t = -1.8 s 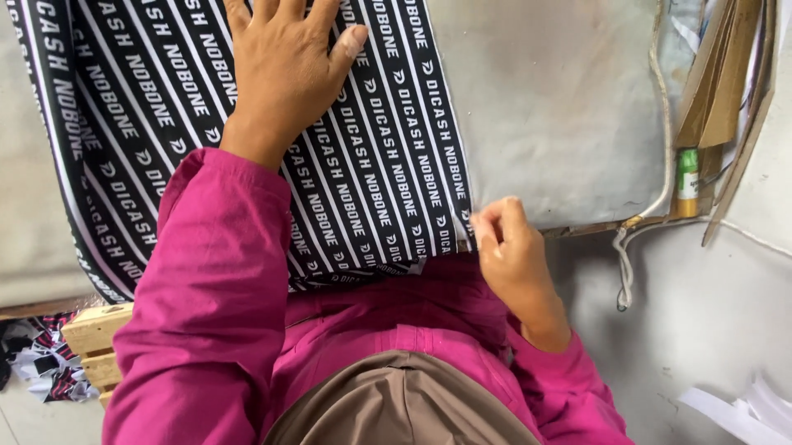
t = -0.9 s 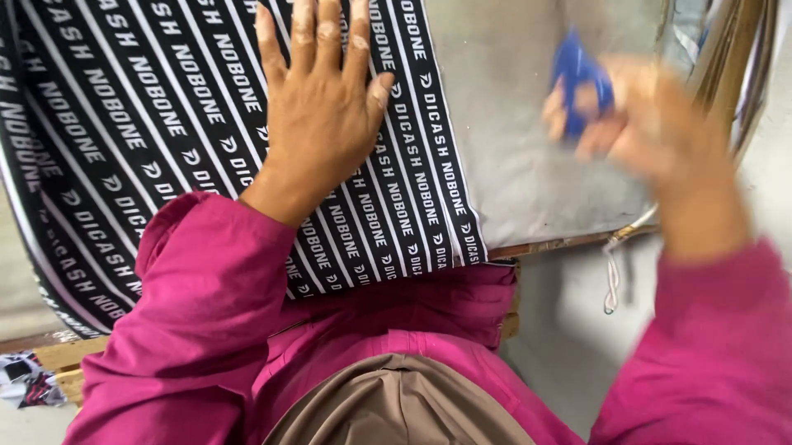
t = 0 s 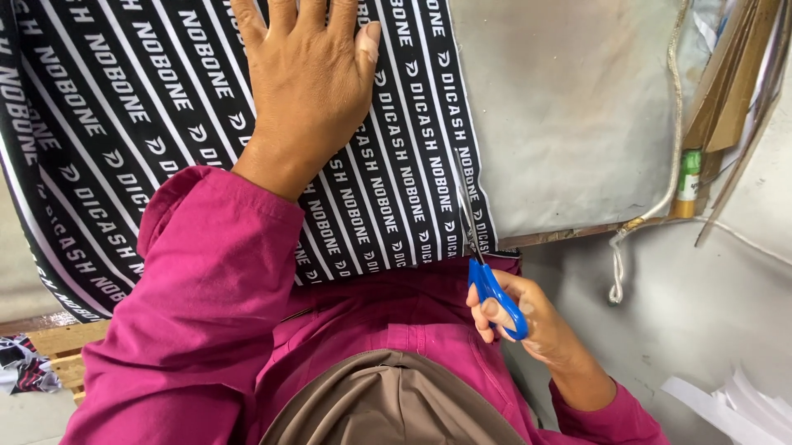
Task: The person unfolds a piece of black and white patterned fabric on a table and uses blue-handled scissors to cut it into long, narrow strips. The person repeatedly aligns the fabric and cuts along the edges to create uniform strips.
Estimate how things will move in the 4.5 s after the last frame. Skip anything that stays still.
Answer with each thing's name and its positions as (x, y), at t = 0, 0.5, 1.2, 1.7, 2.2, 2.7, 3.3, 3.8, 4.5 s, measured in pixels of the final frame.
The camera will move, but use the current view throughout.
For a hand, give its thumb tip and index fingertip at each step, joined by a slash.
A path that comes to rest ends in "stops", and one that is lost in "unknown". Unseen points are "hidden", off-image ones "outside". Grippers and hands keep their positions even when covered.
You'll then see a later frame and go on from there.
black and white lettered fabric: (247, 148) (248, 146) (243, 131) (238, 142) (233, 148) (235, 149) (231, 150) (231, 151) (229, 137)
blue-handled scissors: (483, 272) (483, 257) (481, 243) (481, 234) (475, 223) (472, 207) (462, 178) (456, 151) (450, 109)
left hand: (371, 24)/outside (378, 25)/outside (385, 23)/outside (379, 26)/outside (378, 31)/outside (378, 32)/outside (378, 32)/outside (382, 33)/outside (379, 40)/outside
right hand: (481, 305)/(471, 305) (482, 293)/(473, 293) (473, 279)/(474, 287) (474, 276)/(479, 287) (470, 262)/(473, 276) (468, 246)/(467, 258) (454, 216)/(460, 234) (454, 187)/(449, 210) (437, 148)/(444, 174)

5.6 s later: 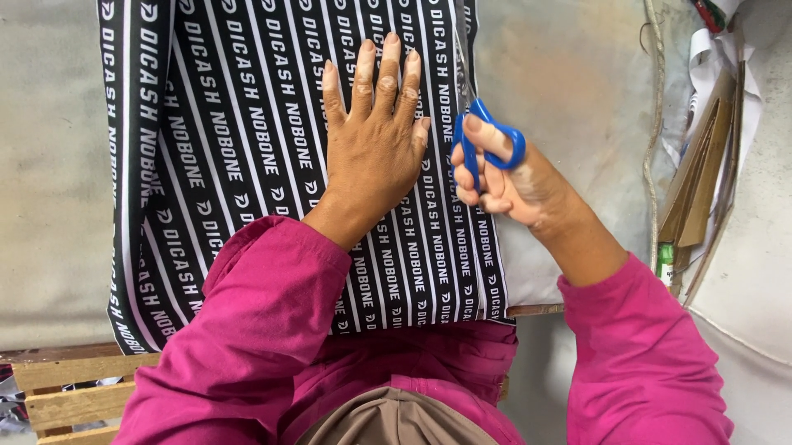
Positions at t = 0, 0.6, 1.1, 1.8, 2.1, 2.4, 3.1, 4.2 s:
black and white lettered fabric: (303, 161) (303, 159) (295, 124) (300, 105) (298, 111) (300, 111) (352, 131) (303, 116)
blue-handled scissors: (471, 109) (467, 79) (456, 56) (456, 10) (457, 6) outside (565, 39) (602, 112)
left hand: (428, 116)/(415, 53) (429, 115)/(415, 51) (406, 16)/outside outside outside outside outside outside
right hand: (469, 117)/(454, 158) (463, 84)/(450, 131) (445, 65)/(440, 115) (446, 11)/(436, 74) (439, 24)/(446, 68) outside/(440, 44) (524, 131)/(551, 107) (527, 137)/(568, 124)

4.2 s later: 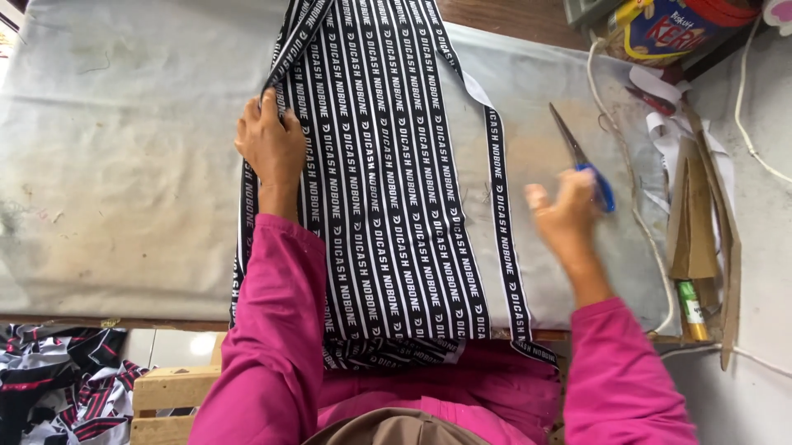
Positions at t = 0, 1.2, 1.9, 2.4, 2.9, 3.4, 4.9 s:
black and white lettered fabric: (371, 185) (400, 242) (401, 195) (395, 196) (372, 193) (375, 235) (373, 258)
left hand: (288, 116)/(272, 91) (257, 277)/(284, 283) (326, 22)/(331, 28) (344, 43)/(333, 49) (195, 36)/(195, 43) (212, 83)/(204, 89) (322, 251)/(315, 225)
right hand: (534, 190)/(562, 177) (525, 346)/(522, 320) (471, 56)/(467, 68) (439, 41)/(453, 46) (480, 45)/(484, 46) (488, 132)/(503, 115) (491, 317)/(495, 302)

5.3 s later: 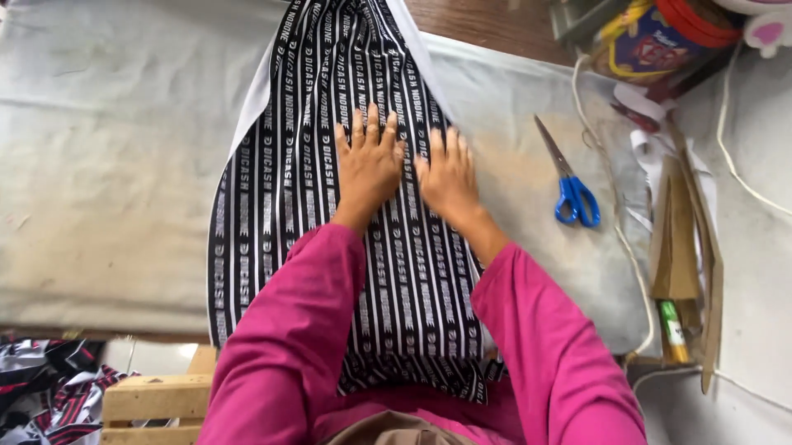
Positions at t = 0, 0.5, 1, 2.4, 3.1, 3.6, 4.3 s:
black and white lettered fabric: (353, 198) (339, 192) (367, 214) (364, 259) (370, 248) (382, 253) (373, 252)
left hand: (403, 140)/(392, 111) (397, 137)/(389, 103) (393, 127)/(377, 96) (468, 348)/(472, 312) (474, 345)/(479, 309) (462, 349)/(481, 327) (452, 352)/(451, 334)
right hand: (418, 158)/(435, 128) (450, 21)/(451, 28) (481, 188)/(491, 163) (499, 356)/(508, 340) (496, 381)/(496, 387) (490, 388)/(490, 387) (499, 385)/(494, 390)

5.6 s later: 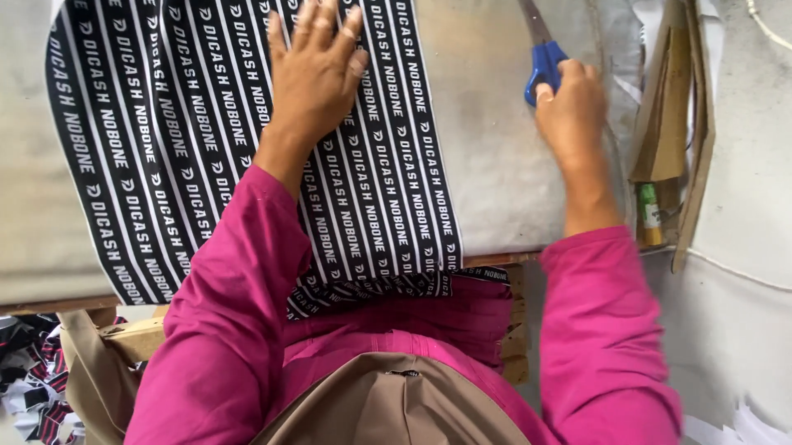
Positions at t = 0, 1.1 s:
blue-handled scissors: (544, 52) (527, 187)
right hand: (544, 85)/(560, 68) (528, 229)/(515, 225)

